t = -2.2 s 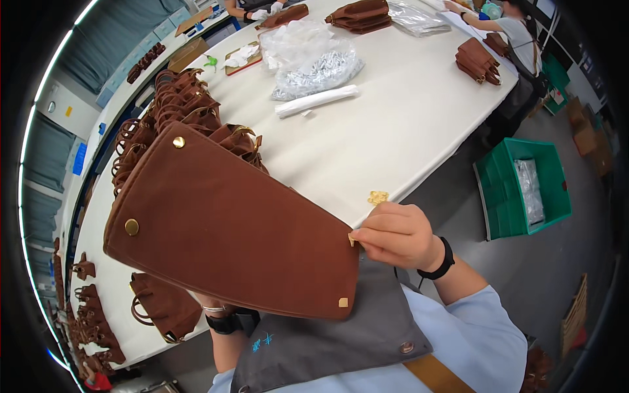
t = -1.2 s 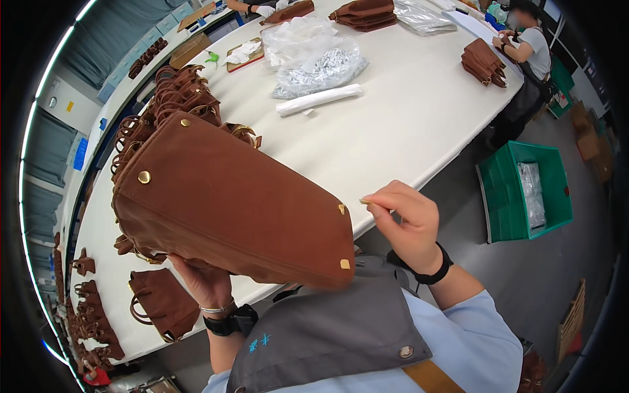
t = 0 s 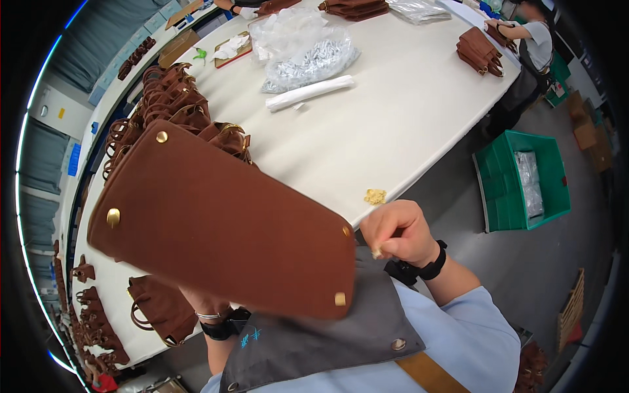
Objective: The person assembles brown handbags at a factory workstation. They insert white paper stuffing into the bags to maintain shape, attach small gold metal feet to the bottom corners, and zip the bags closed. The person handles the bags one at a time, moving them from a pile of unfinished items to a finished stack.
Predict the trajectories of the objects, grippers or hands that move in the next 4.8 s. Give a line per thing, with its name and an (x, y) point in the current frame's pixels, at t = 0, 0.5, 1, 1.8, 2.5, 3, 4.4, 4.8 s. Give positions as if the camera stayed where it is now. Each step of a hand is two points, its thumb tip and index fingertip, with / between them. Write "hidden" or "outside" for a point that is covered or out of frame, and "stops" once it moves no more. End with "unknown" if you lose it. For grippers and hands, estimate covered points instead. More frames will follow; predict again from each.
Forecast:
brown handbag: (224, 226) (223, 209) (208, 207) (92, 285) (150, 258) (160, 251) stops
brown handbag: (163, 309) (163, 309) (163, 309) (163, 309) (163, 309) (163, 309) (251, 280) (261, 280)
left hand: (173, 271)/(191, 246) (160, 266)/(170, 238) (156, 291)/(154, 255) (95, 361)/(89, 342) (142, 256)/(133, 253) (165, 256)/(154, 250) (215, 317)/(223, 310) (222, 308)/(225, 301)
right hand: (373, 249)/(372, 248) (344, 260)/(337, 258) (345, 255)/(337, 245) (382, 194)/(384, 196) (392, 209)/(388, 193) (391, 211)/(387, 189) (256, 284)/(218, 269) (249, 296)/(237, 293)

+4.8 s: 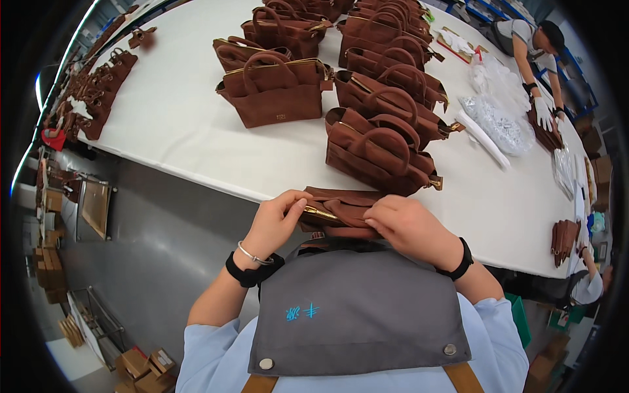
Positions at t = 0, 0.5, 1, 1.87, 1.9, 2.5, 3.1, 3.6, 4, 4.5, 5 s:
brown handbag: (339, 211) (339, 216) (343, 217) (361, 213) (358, 212) (343, 208) (343, 206) (292, 147) (307, 124) (305, 132) (334, 151)
left hand: (302, 203)/(307, 198) (307, 198)/(316, 190) (313, 192)/(320, 187) (302, 187)/(308, 175) (301, 188)/(306, 176) (335, 251)/(346, 236) (363, 223)/(370, 184) (265, 164)/(258, 138) (306, 165)/(292, 141) (306, 171)/(284, 134) (334, 169)/(328, 141)
right hand: (374, 227)/(370, 214) (363, 203)/(361, 192) (322, 205)/(323, 200) (439, 251)/(447, 241) (437, 248)/(446, 235) (404, 227)/(403, 195) (407, 231)/(413, 201) (472, 186)/(473, 165) (501, 198)/(514, 176) (503, 224)/(523, 210) (508, 243)/(508, 244)

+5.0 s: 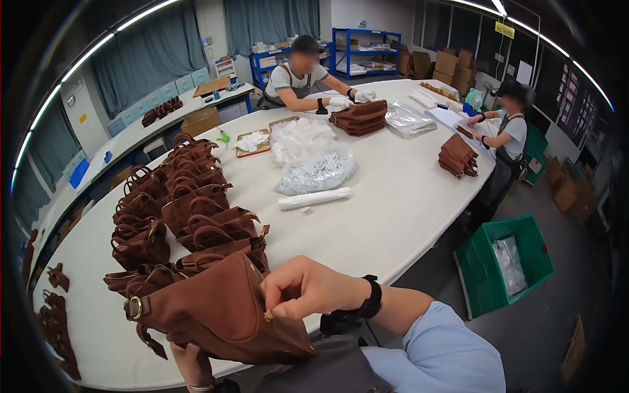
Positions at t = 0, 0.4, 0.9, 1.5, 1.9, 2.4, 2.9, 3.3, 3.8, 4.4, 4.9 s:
brown handbag: (221, 312) (218, 308) (220, 308) (217, 303) (221, 312) (206, 326) (200, 335) (197, 332) (195, 329) (198, 331) (192, 324)
left hand: (191, 341)/(184, 325) (188, 338)/(182, 314) (188, 338)/(182, 314) (187, 338)/(180, 312) (184, 334)/(180, 309) (168, 337)/(174, 324) (167, 349)/(177, 336) stops
right hand: (277, 314)/(279, 314) (273, 270)/(267, 269) (253, 266)/(249, 262) (251, 274)/(242, 262) (250, 263)/(243, 261) (286, 290)/(284, 288) (291, 313)/(288, 307) (291, 310)/(284, 302) (297, 297)/(293, 299) (297, 312)/(293, 307) (311, 315)/(305, 309)

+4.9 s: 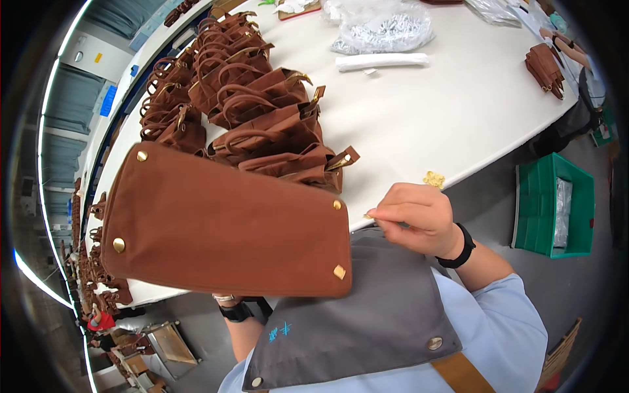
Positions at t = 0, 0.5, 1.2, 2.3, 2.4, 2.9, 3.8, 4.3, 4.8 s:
brown handbag: (224, 224) (228, 216) (243, 205) (219, 276) (216, 275) (178, 247) (183, 250) stops
brown handbag: (295, 167) (295, 167) (295, 167) (295, 167) (295, 167) (295, 167) (258, 183) (302, 164) (370, 126)
left hand: (194, 261)/(209, 244) (193, 261)/(207, 245) (196, 256)/(207, 232) (221, 275)/(208, 273) (220, 273)/(208, 273) (175, 244)/(158, 231) (234, 215)/(220, 192) (277, 171)/(275, 157) (366, 101)/(369, 87)
right hand: (379, 223)/(374, 217) (370, 258)/(367, 253) (407, 183)/(403, 189) (417, 183)/(411, 171) (417, 182)/(410, 170) (378, 200)/(373, 192) (294, 193)/(293, 169) (443, 147)/(446, 142) (454, 143)/(451, 137)

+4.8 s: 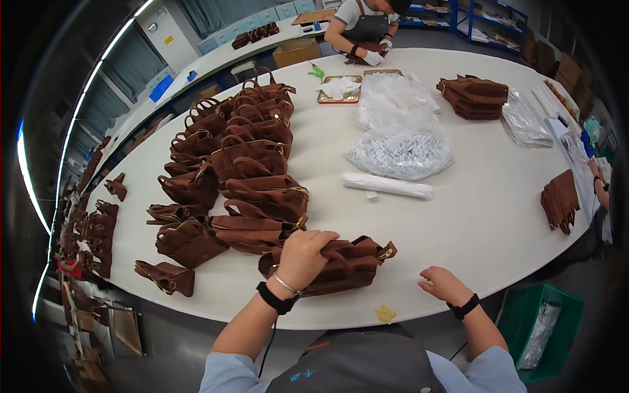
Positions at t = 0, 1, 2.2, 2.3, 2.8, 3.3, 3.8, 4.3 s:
brown handbag: (332, 265) (363, 264) (363, 274) (368, 276) (352, 265) (356, 264) (357, 254) (364, 227)
brown handbag: (255, 234) (275, 233) (264, 159) stops
left hand: (331, 248)/(336, 239) (258, 228)/(273, 228) (264, 188)/(265, 186) (266, 192)/(267, 189) (315, 264)/(316, 241) (329, 257)/(331, 249) (331, 235)/(329, 232) (340, 230)/(342, 213)
right hand: (420, 285)/(422, 277) (361, 306)/(355, 306) (365, 303)/(360, 295) (378, 306)/(377, 300) (413, 298)/(415, 285) (412, 290)/(415, 271) (392, 282)/(385, 277) (390, 263)/(386, 256)

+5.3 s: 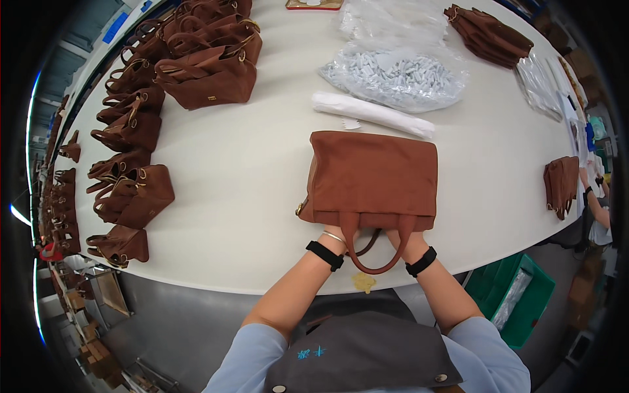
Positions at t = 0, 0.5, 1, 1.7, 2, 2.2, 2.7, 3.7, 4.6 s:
brown handbag: (371, 182) (374, 185) (366, 185) (355, 196) (352, 204) (348, 207) (351, 207) (344, 210) (347, 211)
left hand: (371, 206)/(370, 191) (351, 197)/(348, 183) (327, 185)/(328, 179) (313, 196)/(314, 187) (303, 207)/(309, 197) (307, 209)/(310, 197) (342, 229)/(338, 209) (330, 249)/(331, 229) (320, 263)/(316, 250)
right hand: (381, 210)/(381, 198) (379, 202)/(383, 187) (391, 187)/(393, 174) (390, 192)/(392, 179) (388, 204)/(391, 189) (386, 206)/(389, 191) (375, 227)/(380, 204) (366, 245)/(365, 228) (385, 263)/(381, 251)

